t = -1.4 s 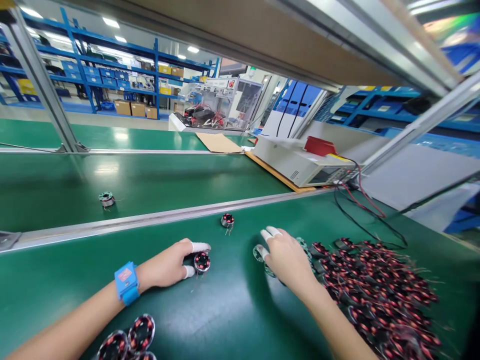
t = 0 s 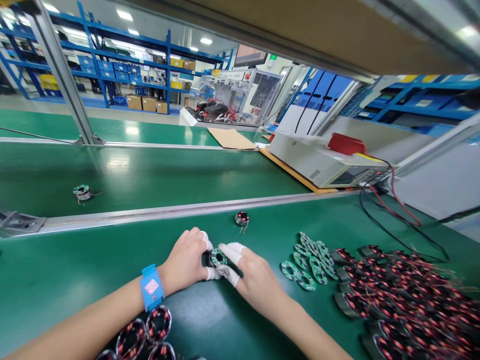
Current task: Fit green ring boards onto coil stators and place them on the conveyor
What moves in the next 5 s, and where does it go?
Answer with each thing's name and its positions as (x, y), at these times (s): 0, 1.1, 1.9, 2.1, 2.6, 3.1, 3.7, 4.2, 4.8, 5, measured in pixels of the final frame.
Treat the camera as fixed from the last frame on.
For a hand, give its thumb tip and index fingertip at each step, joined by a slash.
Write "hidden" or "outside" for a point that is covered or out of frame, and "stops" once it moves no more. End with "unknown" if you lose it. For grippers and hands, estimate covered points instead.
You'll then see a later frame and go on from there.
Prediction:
copper coil stator: (215, 261) (231, 262) (57, 196) stops
green ring board: (218, 258) (225, 256) (138, 187) stops
green ring board: (289, 270) (289, 270) (289, 270) (289, 270) (289, 270) (251, 258) (223, 259) stops
left hand: (222, 270)/(209, 258) (216, 269)/(211, 280) (176, 209)/(176, 190) (215, 275)/(229, 249) (215, 270)/(229, 257) (226, 254)/(231, 254) (221, 276)/(211, 261) stops
right hand: (224, 266)/(216, 249) (226, 267)/(217, 249) (232, 274)/(219, 256) (231, 268)/(222, 256) (268, 278)/(251, 265) (257, 261)/(248, 249) (226, 267)/(220, 249) stops

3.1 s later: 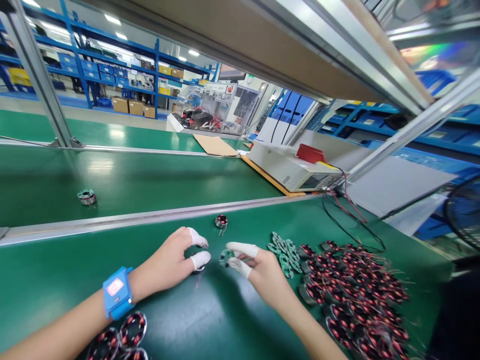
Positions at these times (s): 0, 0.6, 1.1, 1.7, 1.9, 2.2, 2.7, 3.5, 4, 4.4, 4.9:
green ring board: (226, 257) (200, 260) (200, 259) (202, 260) (200, 259) (199, 260) (199, 260) (198, 261) (200, 260) stops
copper coil stator with loose leads: (221, 221) (221, 221) (221, 221) (221, 221) (221, 221) (221, 221) (221, 221) (254, 215) stops
left hand: (202, 254)/(207, 254) (199, 277)/(190, 263) (196, 276)/(188, 265) (196, 275)/(189, 264) (197, 275)/(189, 264) (196, 274)/(189, 263) stops
right hand: (231, 260)/(224, 249) (203, 267)/(199, 251) (204, 267)/(197, 250) (205, 268)/(200, 250) (203, 267)/(199, 249) (202, 266)/(198, 249) (201, 269)/(198, 253) (256, 205)/(256, 201) (251, 215)/(249, 211) (197, 272)/(196, 251) (201, 270)/(198, 254)

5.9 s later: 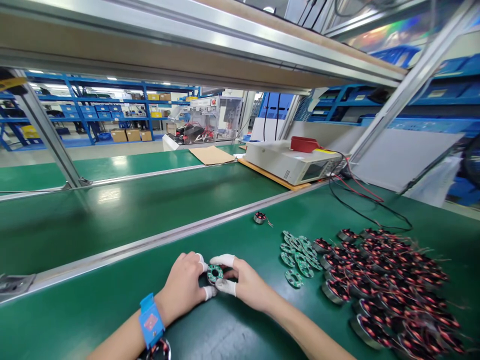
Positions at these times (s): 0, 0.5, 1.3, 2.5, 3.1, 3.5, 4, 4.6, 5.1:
copper coil stator: (215, 276) (215, 277) (227, 274) (170, 250) (172, 256) (170, 260) (170, 260) (10, 251) (10, 251)
green ring board: (215, 273) (215, 273) (226, 270) (171, 246) (174, 252) (171, 258) (171, 257) (84, 252) (8, 246)
copper coil stator: hidden hidden hidden hidden (207, 281) (207, 281) (207, 281) (206, 272) (201, 276)
left hand: (212, 288)/(205, 282) (210, 286)/(210, 274) (213, 289)/(209, 296) (188, 253)/(181, 253) (191, 258)/(187, 254) (202, 266)/(197, 262) (203, 266)/(198, 264) (137, 225)/(130, 213) (207, 291)/(214, 272)

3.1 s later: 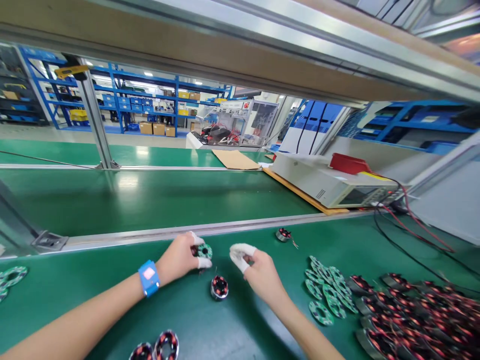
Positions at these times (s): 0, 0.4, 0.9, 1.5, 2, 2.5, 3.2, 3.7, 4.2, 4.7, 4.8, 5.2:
copper coil stator: (203, 254) (202, 258) (201, 258) (62, 213) (62, 213) (62, 213) (62, 213) (62, 213) (62, 213) (62, 213) (62, 213) hidden
green ring board: (205, 251) (202, 256) (201, 255) (122, 229) (61, 208) (61, 208) (61, 208) (61, 208) (61, 208) (61, 208) (61, 208) hidden
copper coil stator: (219, 288) (219, 288) (219, 288) (219, 277) (215, 281) (216, 280) (219, 283) (217, 290) (217, 290) (215, 282) stops
green ring board: hidden hidden hidden hidden hidden hidden (297, 268) (225, 264) (226, 267) (223, 274) stops
left hand: (206, 259)/(202, 255) (216, 270)/(210, 265) (216, 270)/(211, 267) (158, 214)/(153, 201) (219, 298)/(229, 280) (220, 299)/(225, 282) (214, 299)/(226, 273) (221, 275)/(217, 280) (224, 265)/(221, 279) (221, 298)/(213, 283) (221, 294)/(211, 285) (216, 291)/(208, 286)
right hand: (229, 255)/(226, 258) (220, 256)/(216, 261) (222, 257)/(216, 262) (224, 297)/(213, 270) (222, 283)/(215, 285) (247, 309)/(236, 297) (292, 262)/(294, 262) (236, 259)/(230, 260) (226, 278)/(227, 250) (221, 286)/(221, 271) (221, 290)/(219, 272) (225, 290)/(219, 271)

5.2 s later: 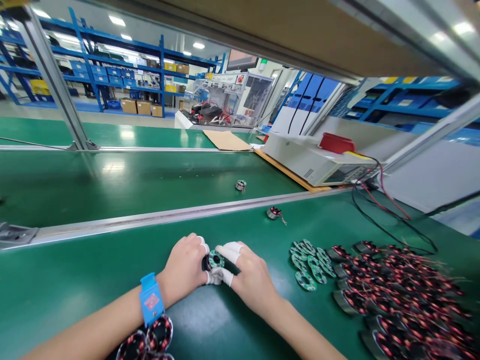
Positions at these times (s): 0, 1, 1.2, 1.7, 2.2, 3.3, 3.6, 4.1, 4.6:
copper coil stator: (213, 262) (216, 264) (215, 264) (224, 265) (225, 268) (91, 195) stops
green ring board: (216, 259) (220, 263) (219, 262) (230, 262) (232, 266) (89, 190) stops
copper coil stator: hidden hidden hidden hidden hidden (202, 283) (219, 270) stops
left hand: (211, 269)/(203, 265) (211, 271)/(205, 264) (210, 270)/(205, 264) (211, 268)/(212, 280) (207, 263)/(218, 264) (166, 225)/(178, 210) (215, 289)/(236, 246) (218, 286)/(224, 275) (222, 289)/(224, 274)
right hand: (219, 267)/(213, 250) (216, 271)/(207, 258) (215, 272)/(207, 253) (222, 272)/(212, 251) (239, 278)/(225, 273) (203, 303)/(189, 286) (232, 283)/(216, 254) (222, 306)/(221, 315) (256, 287)/(255, 290)

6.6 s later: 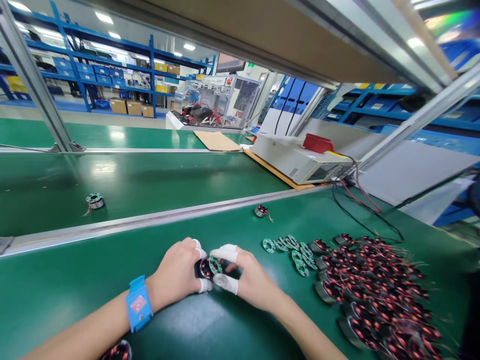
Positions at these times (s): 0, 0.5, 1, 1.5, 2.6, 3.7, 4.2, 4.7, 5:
copper coil stator: (205, 268) (206, 269) (209, 270) (216, 269) (128, 193) (57, 207) stops
green ring board: (215, 265) (213, 265) (216, 268) (228, 268) (129, 188) (54, 201) stops
copper coil stator: hidden hidden hidden hidden (253, 342) (208, 264) (212, 271) (209, 263) (206, 263)
green ring board: (269, 245) (269, 245) (269, 245) (269, 245) (269, 245) (266, 245) (214, 265) (221, 249) (210, 259)
left hand: (211, 283)/(202, 270) (211, 277)/(197, 274) (209, 279)/(197, 274) (197, 275)/(205, 271) (139, 202)/(138, 201) (200, 274)/(216, 260) (213, 253)/(212, 266) (215, 281)/(206, 258) (210, 273)/(202, 264)
right hand: (212, 278)/(207, 258) (214, 274)/(204, 255) (212, 274)/(204, 254) (207, 278)/(203, 257) (236, 352)/(224, 355) (267, 241)/(256, 233) (217, 253)/(211, 250) (218, 257)/(216, 244) (210, 267)/(206, 252)

